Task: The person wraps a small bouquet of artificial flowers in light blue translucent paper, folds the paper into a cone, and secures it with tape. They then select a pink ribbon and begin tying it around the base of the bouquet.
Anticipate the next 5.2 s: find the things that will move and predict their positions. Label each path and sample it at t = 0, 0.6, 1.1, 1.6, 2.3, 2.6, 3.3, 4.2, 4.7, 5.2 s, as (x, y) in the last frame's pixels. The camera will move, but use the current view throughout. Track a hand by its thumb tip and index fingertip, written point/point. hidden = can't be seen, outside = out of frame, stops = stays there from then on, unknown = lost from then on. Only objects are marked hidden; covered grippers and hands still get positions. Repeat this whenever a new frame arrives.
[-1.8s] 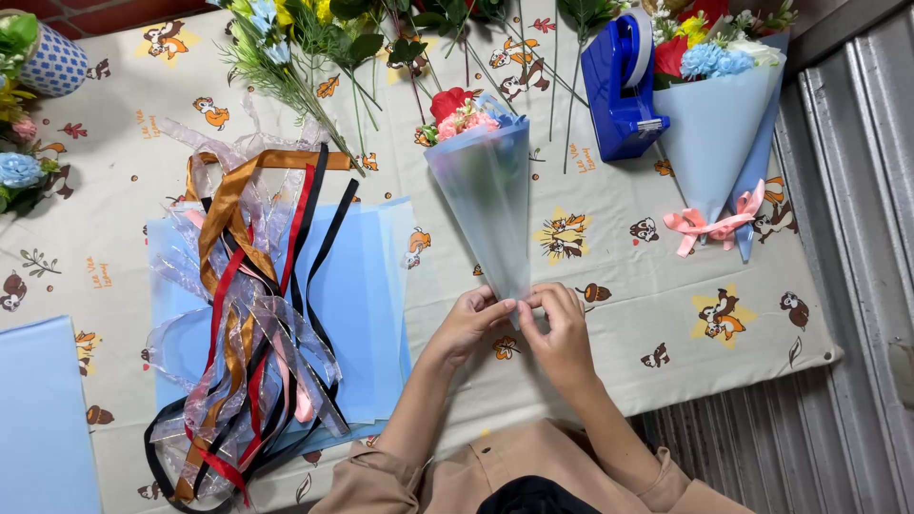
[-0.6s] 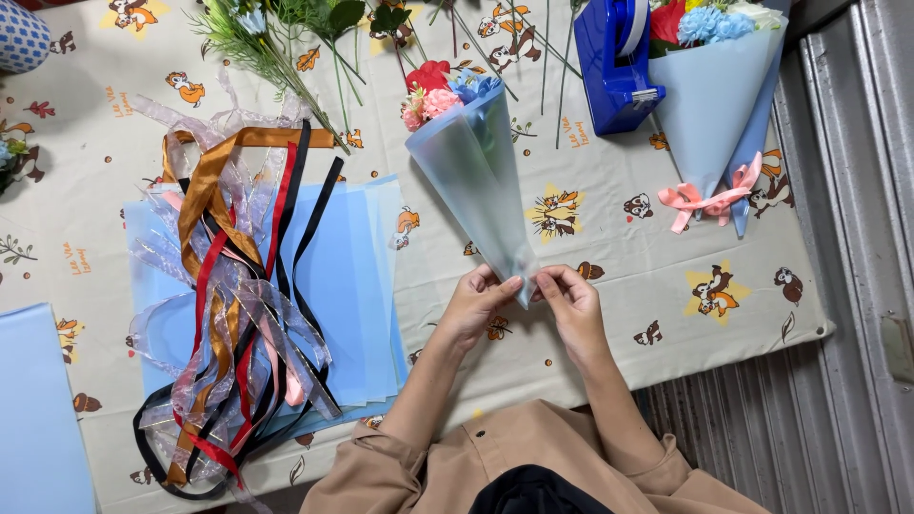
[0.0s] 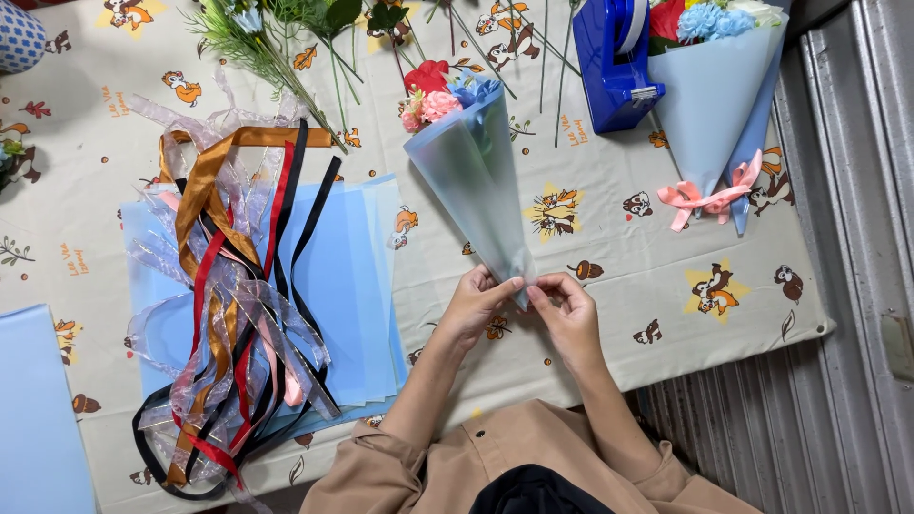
small bunch of red, pink and blue artificial flowers: (444, 101) (450, 100) (457, 100) (460, 102) (463, 110) (466, 106) (465, 82) (458, 86) stops
light blue translucent wrapping sheet: (476, 183) (481, 184) (487, 186) (488, 189) (495, 200) (497, 196) (488, 177) stops
left hand: (525, 283)/(518, 271) (524, 284)/(517, 270) (533, 286)/(517, 264) (536, 274)/(527, 265) (449, 158)/(413, 127) (442, 139)/(425, 140) (520, 270)/(512, 266) (519, 268)/(511, 259) (518, 266)/(516, 258) (523, 262)/(510, 245)
right hand: (531, 287)/(535, 281) (542, 283)/(544, 272) (525, 297)/(535, 276) (527, 300)/(527, 290) (533, 304)/(531, 300) (535, 299)/(534, 295) (522, 285)/(521, 281) (527, 267)/(531, 248) (536, 254)/(551, 247) (520, 272)/(525, 252)

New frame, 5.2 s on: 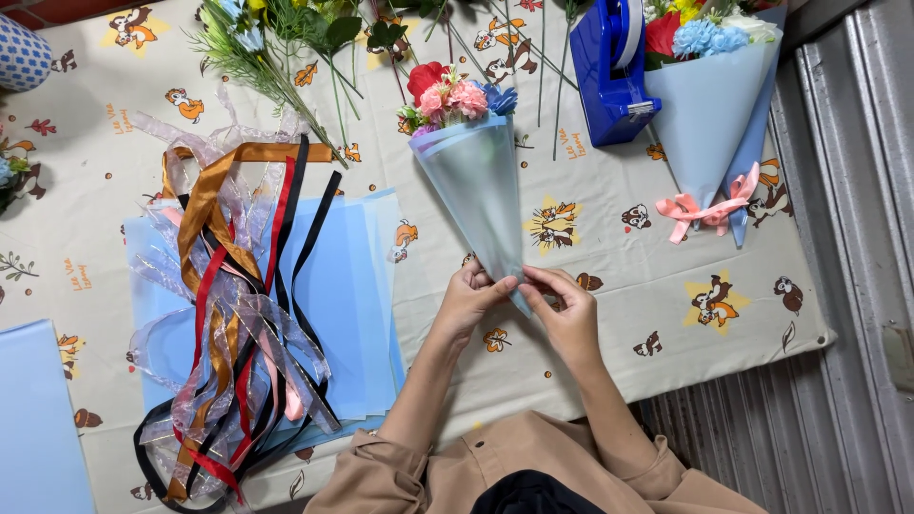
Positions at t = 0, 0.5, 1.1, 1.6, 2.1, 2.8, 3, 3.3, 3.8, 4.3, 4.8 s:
small bunch of red, pink and blue artificial flowers: (456, 101) (459, 108) (457, 140) (457, 144) (453, 142) (462, 138) (462, 138) (465, 135) (469, 142) stops
light blue translucent wrapping sheet: (481, 194) (481, 202) (461, 234) (465, 233) (462, 230) (476, 225) (477, 224) stops
left hand: (522, 278)/(510, 260) (515, 290)/(502, 270) (375, 278)/(379, 273) (517, 315)/(512, 300) (518, 310)/(511, 303) (491, 276)/(490, 260) (489, 276)/(491, 259) (496, 279)/(497, 261) (500, 281)/(516, 266) (513, 234)/(510, 233) (510, 227)/(506, 236)
right hand: (520, 288)/(524, 268) (517, 292)/(526, 263) (529, 293)/(535, 277) (516, 296)/(536, 285) (525, 288)/(527, 286) (542, 284)/(554, 265) (526, 270)/(529, 262) (507, 250)/(522, 240) (516, 252)/(525, 249) (520, 253)/(527, 252) (655, 95)/(654, 89)

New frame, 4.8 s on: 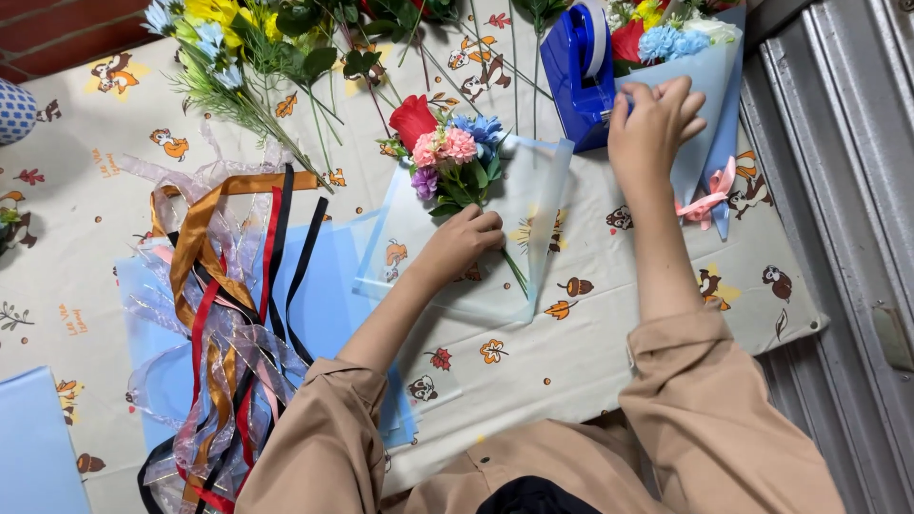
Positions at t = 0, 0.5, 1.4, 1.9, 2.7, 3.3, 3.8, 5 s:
piece of clear tape: hidden hidden (608, 175) (496, 245) hidden hidden hidden hidden
left hand: (494, 236)/(491, 246) (487, 238)/(491, 246) (495, 244)/(486, 249) (497, 241)/(492, 246) (491, 245)/(481, 230) (486, 245)/(480, 233) (485, 246)/(484, 235) (500, 241)/(492, 240)
right hand: (623, 97)/(621, 92) (603, 80)/(598, 98) (610, 161)/(612, 165) (519, 249)/(518, 262) (504, 251)/(503, 239) (514, 237)/(501, 236) (517, 233)/(513, 227) (528, 286)/(509, 279)

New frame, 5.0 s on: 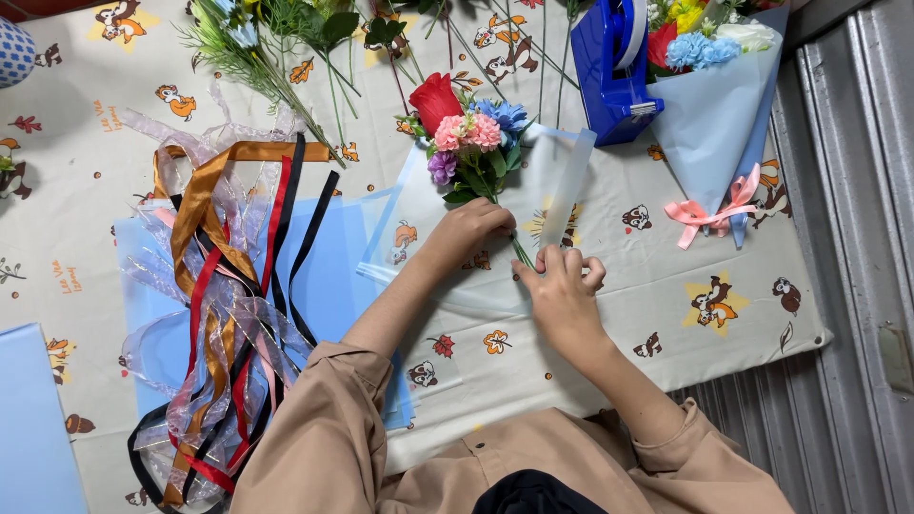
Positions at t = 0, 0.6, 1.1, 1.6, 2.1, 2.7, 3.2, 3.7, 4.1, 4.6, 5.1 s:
left hand: (513, 230)/(505, 228) (511, 231)/(503, 230) (511, 231)/(502, 229) (513, 231)/(504, 229) (508, 232)/(502, 230) (506, 231)/(504, 231) (508, 230)/(503, 230) (502, 233)/(504, 234) (491, 234)/(500, 229) (486, 259)/(500, 247) (491, 263)/(502, 245)
right hand: (538, 278)/(519, 269) (548, 262)/(527, 243) (542, 264)/(524, 245) (542, 264)/(521, 242) (531, 274)/(508, 258) (526, 291)/(505, 269) (540, 291)/(515, 270) (570, 289)/(540, 275) (571, 287)/(544, 271) (578, 282)/(549, 249) (542, 266)/(544, 244)

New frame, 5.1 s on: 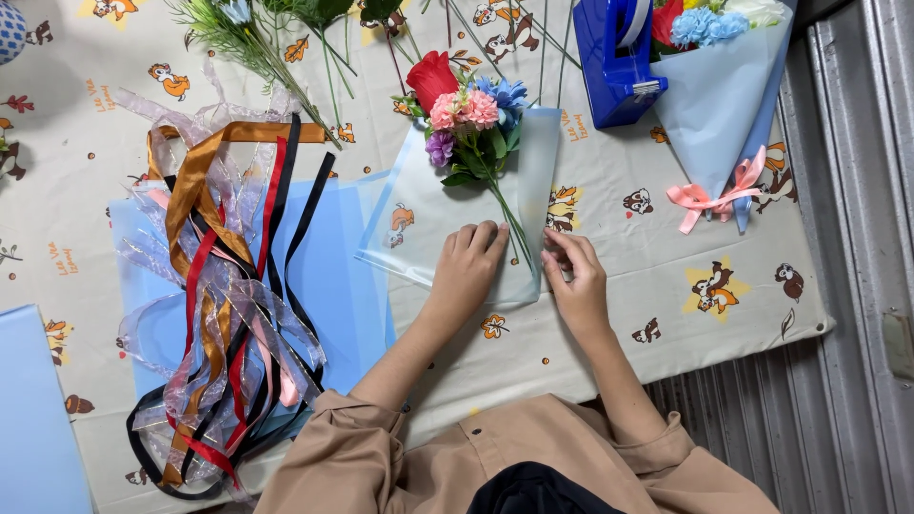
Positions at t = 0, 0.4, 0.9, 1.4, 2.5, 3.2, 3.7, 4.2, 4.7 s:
small bunch of red, pink and blue artificial flowers: (464, 124) (464, 124) (464, 124) (464, 124) (462, 112) (472, 103) (471, 98) (461, 96) (451, 104)
light blue translucent wrapping sheet: (470, 208) (473, 203) (480, 204) (476, 205) (482, 191) (499, 189) (498, 182) (487, 188) (486, 191)
left hand: (492, 250)/(504, 231) (491, 246)/(497, 239) (478, 190)/(460, 176) (465, 194)/(467, 196) (532, 274)/(536, 279) (495, 135)/(491, 124) (485, 239)/(488, 243) (513, 272)/(499, 256) (518, 282)/(517, 273)
right hand: (544, 253)/(547, 230) (525, 277)/(523, 260) (529, 284)/(523, 269) (527, 285)/(520, 271) (529, 290)/(533, 285) (533, 286)/(537, 291) (538, 282)/(535, 280) (512, 298)/(508, 298) (505, 310)/(520, 305)

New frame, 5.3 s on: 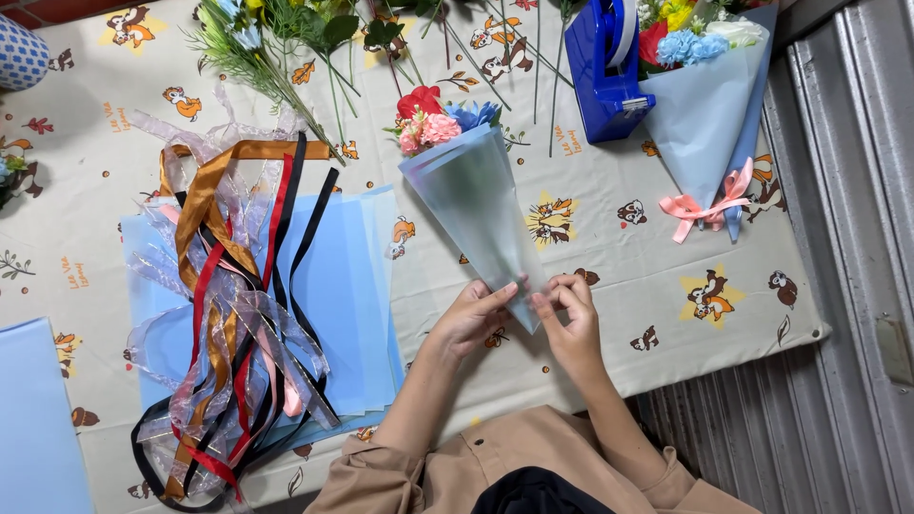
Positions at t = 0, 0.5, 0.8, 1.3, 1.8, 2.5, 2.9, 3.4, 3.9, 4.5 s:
small bunch of red, pink and blue artificial flowers: (440, 128) (446, 129) (442, 128) (447, 126) (443, 129) (432, 133) (433, 127) (433, 117) (435, 118) (434, 107)
light blue translucent wrapping sheet: (477, 208) (483, 212) (478, 209) (482, 207) (480, 211) (452, 229) (450, 222) (455, 212) (459, 212) (457, 204)
left hand: (517, 284)/(526, 282) (529, 288)/(524, 278) (520, 289)/(519, 284) (530, 285)/(512, 270) (521, 280)/(521, 275) (480, 296)/(477, 290) (473, 294)/(466, 288) (474, 292)/(473, 281) (480, 312)/(470, 314) (477, 303)/(469, 307)
right hand: (536, 295)/(544, 315) (551, 284)/(557, 272) (539, 282)/(542, 278) (523, 313)/(537, 282) (525, 315)/(538, 293) (483, 157)/(480, 143) (488, 158)/(494, 149) (486, 146)/(494, 141) (489, 143)/(497, 135) (504, 143)/(499, 131)

